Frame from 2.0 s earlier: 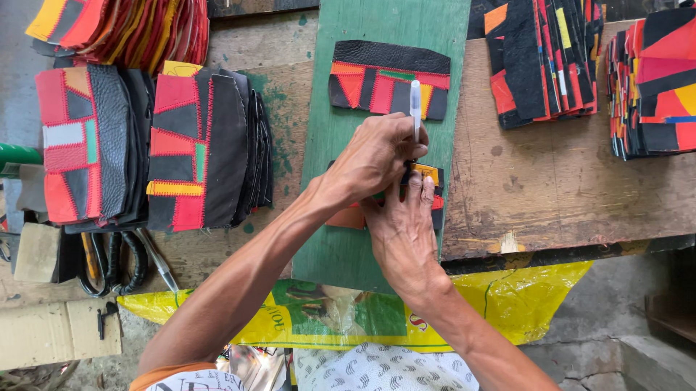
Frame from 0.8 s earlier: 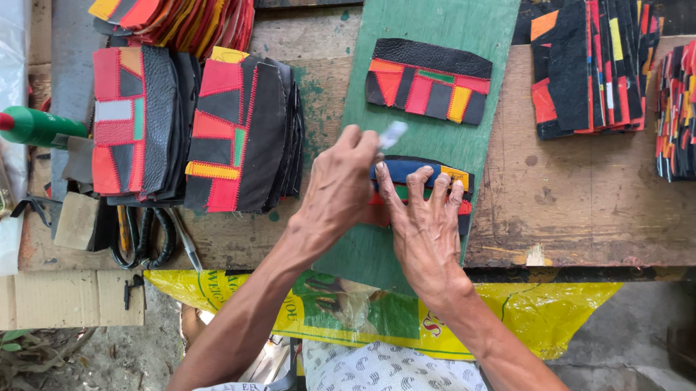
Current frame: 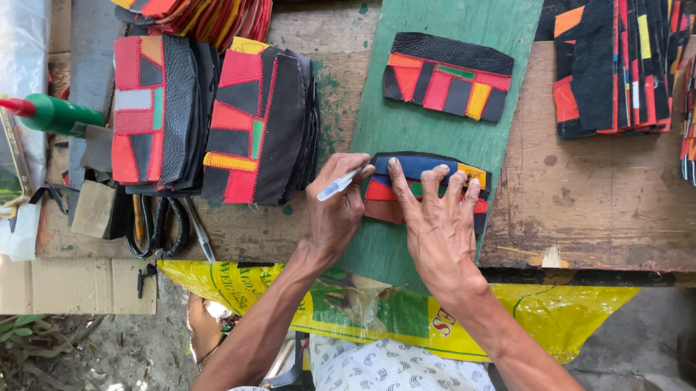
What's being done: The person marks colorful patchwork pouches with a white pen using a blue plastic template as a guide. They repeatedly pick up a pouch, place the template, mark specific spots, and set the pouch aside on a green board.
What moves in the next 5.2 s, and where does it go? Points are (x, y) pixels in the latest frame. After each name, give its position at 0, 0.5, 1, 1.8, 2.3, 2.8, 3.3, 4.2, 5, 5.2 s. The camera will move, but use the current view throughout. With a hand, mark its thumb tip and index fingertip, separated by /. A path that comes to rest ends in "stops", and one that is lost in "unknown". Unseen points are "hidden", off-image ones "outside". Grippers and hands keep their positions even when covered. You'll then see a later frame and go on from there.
white pen: (344, 181) (356, 166) (346, 132) (376, 143) (481, 133) (503, 160) (357, 129) (351, 145) (377, 139) (425, 146)
blue template strip with yellow end: (431, 171) (431, 171) (431, 171) (431, 171) (431, 171) (431, 171) (446, 164) (519, 188) (525, 192) (526, 189)
left hand: (355, 172)/(364, 154) (370, 169)/(371, 159) (381, 153)/(377, 150) (391, 166)/(388, 157) (487, 168)/(492, 160) (470, 181)/(483, 173) (410, 155)/(412, 149) (385, 161)/(385, 160) (404, 166)/(406, 161) (456, 170)/(458, 167)
right hand: (423, 210)/(394, 159) (422, 209)/(394, 159) (430, 213)/(409, 167) (428, 213)/(408, 166) (406, 219)/(413, 183) (402, 223)/(404, 187) (450, 188)/(452, 159) (515, 196)/(540, 195) (517, 197)/(543, 191) (515, 197)/(542, 188)

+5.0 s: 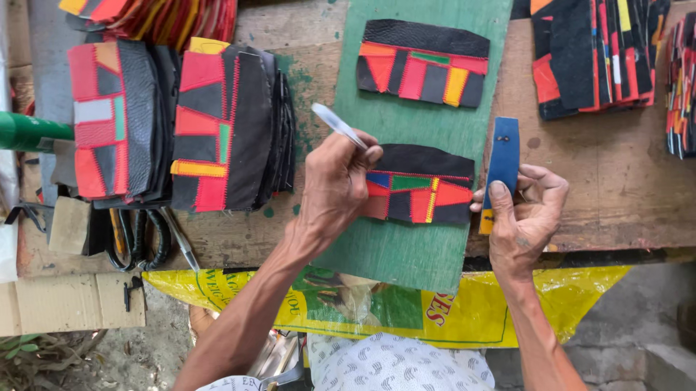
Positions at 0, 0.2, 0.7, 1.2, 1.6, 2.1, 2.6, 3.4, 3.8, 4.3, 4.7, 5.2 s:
white pen: (344, 130) (397, 134) (426, 141) (299, 128) (144, 169) (142, 101) (196, 61) (331, 167) (334, 149) (388, 112) stops
blue template strip with yellow end: (500, 176) (500, 173) (505, 168) (495, 182) (495, 182) (495, 182) (495, 182) (499, 161) (390, 161) (404, 149) stops
patchwork pouch with blue triangle and brown corner: (415, 185) (415, 185) (415, 185) (415, 185) (405, 189) (427, 67) (420, 54) stops
red and black patchwork pouch with yellow stripe: (222, 129) (222, 129) (222, 129) (222, 129) (222, 129) (222, 129) (219, 124) (410, 170) (404, 176) stops
left hand: (375, 156)/(377, 151) (430, 157)/(432, 153) (448, 157)/(443, 151) (368, 142)/(370, 132) (209, 191)/(210, 172) (181, 139)/(139, 112) (220, 121)/(151, 56) (359, 184)/(361, 201) (335, 163)/(331, 146) (354, 139)/(363, 134) (362, 142)/(365, 132) (367, 144)/(365, 133)
right hand: (496, 180)/(522, 172) (493, 180)/(521, 169) (493, 176)/(522, 163) (511, 189)/(530, 178) (448, 192)/(469, 167) (473, 59)/(500, 31) (498, 189)/(534, 149) (515, 166)/(520, 148) (414, 155)/(406, 142) (495, 150)/(491, 137) (476, 167)/(471, 150) (476, 167)/(471, 152)

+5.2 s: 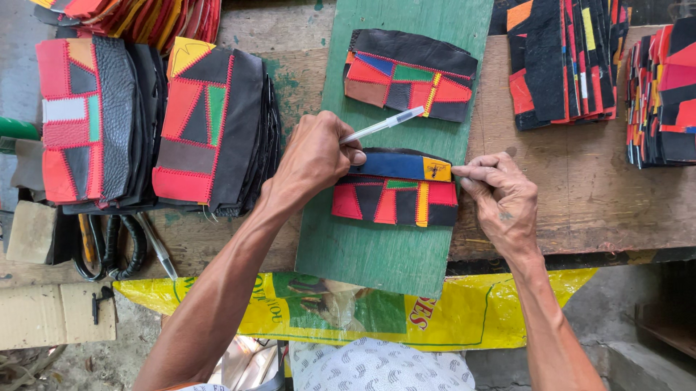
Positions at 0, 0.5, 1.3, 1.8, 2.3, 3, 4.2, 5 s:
white pen: (378, 127) (382, 127) (390, 128) (397, 138) (402, 135) (402, 140) (384, 122) (487, 131)
left hand: (358, 157)/(356, 147) (359, 156)/(356, 148) (358, 155)/(356, 148) (356, 153)/(362, 129) (357, 151)/(355, 137) (355, 141)/(363, 129) (355, 157)/(351, 134) (462, 171)/(463, 162)
right hand: (462, 181)/(457, 167) (460, 181)/(458, 167) (452, 175)/(456, 169) (451, 174)/(457, 171) (454, 172)/(459, 167) (452, 173)/(455, 159) (390, 209)/(362, 167) (371, 213)/(373, 177)

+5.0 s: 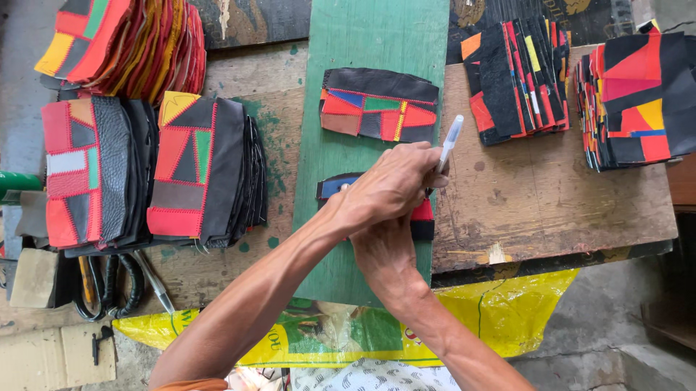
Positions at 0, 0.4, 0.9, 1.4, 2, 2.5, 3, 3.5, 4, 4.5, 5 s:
white pen: (448, 146) (453, 158) (454, 146) (446, 162) (301, 168) (384, 159) (288, 202) (297, 199) (292, 161) (325, 180) (368, 139)
left hand: (431, 182)/(431, 174) (432, 183)/(436, 180) (422, 173)/(437, 160) (416, 178)/(430, 169) (320, 177)/(316, 171) (353, 168)/(355, 160) (304, 195)/(305, 186) (312, 199)/(307, 192) (321, 180)/(318, 177) (329, 192)/(326, 183) (383, 181)/(382, 170)
right hand: (357, 229)/(356, 196) (356, 222)/(355, 190) (360, 233)/(356, 200) (356, 227)/(348, 191) (365, 229)/(336, 189) (361, 230)/(342, 198) (366, 230)/(335, 191) (366, 230)/(336, 191) (372, 229)/(348, 192) (370, 230)/(349, 191) (358, 235)/(357, 200)

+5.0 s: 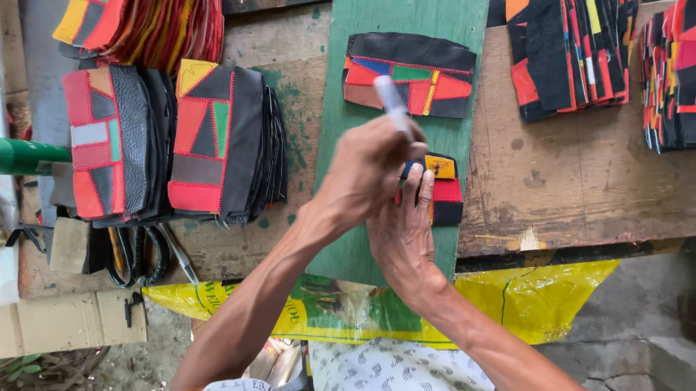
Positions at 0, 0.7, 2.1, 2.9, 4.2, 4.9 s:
white pen: (397, 112) (461, 149) (298, 171) (309, 154) (386, 156) (420, 177)
blue template strip with yellow end: (409, 167) (409, 167) (471, 174) (475, 173) (514, 178) (514, 173)
left hand: (412, 160)/(411, 147) (436, 177)/(439, 164) (334, 171)/(338, 170) (343, 160)/(345, 160) (419, 164)/(421, 166) (434, 180)/(431, 173)
right hand: (380, 216)/(381, 179) (376, 225)/(374, 192) (478, 194)/(486, 179) (482, 193)/(488, 176) (514, 201)/(519, 183) (512, 197)/(518, 179)

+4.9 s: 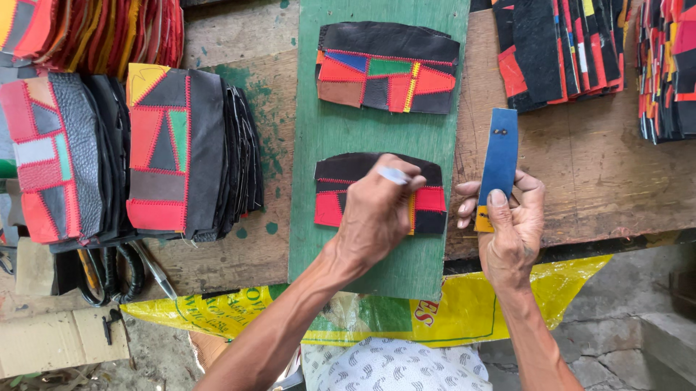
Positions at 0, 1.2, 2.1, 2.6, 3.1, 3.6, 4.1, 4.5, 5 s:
white pen: (398, 177) (376, 145) (289, 181) (310, 182) (120, 164) (175, 72) (228, 170) (320, 179) (299, 185)
blue template strip with yellow end: (498, 169) (493, 174) (482, 181) (461, 185) (465, 70) (487, 177) (507, 160) (468, 172) (368, 189)
red and black patchwork pouch with yellow stripe: (380, 193) (380, 193) (380, 193) (376, 205) (371, 96) (359, 91) stops
patchwork pouch with yellow corner and brown band: (175, 150) (175, 150) (175, 150) (175, 150) (175, 150) (177, 168) (340, 211) (372, 212) (368, 211)
left hand: (414, 180)/(410, 173) (404, 164)/(404, 164) (301, 201)/(298, 187) (317, 211)/(303, 184) (135, 187)/(95, 155) (175, 138)/(142, 58) (260, 202)/(241, 204) (322, 202)/(310, 198) (290, 204)/(287, 189)
right hand: (497, 193)/(503, 173) (486, 196)/(498, 177) (452, 210)/(462, 193) (437, 207)/(441, 201) (442, 94)/(463, 87) (480, 192)/(469, 176) (511, 182)/(512, 167) (483, 184)/(496, 165) (392, 184)/(394, 172)

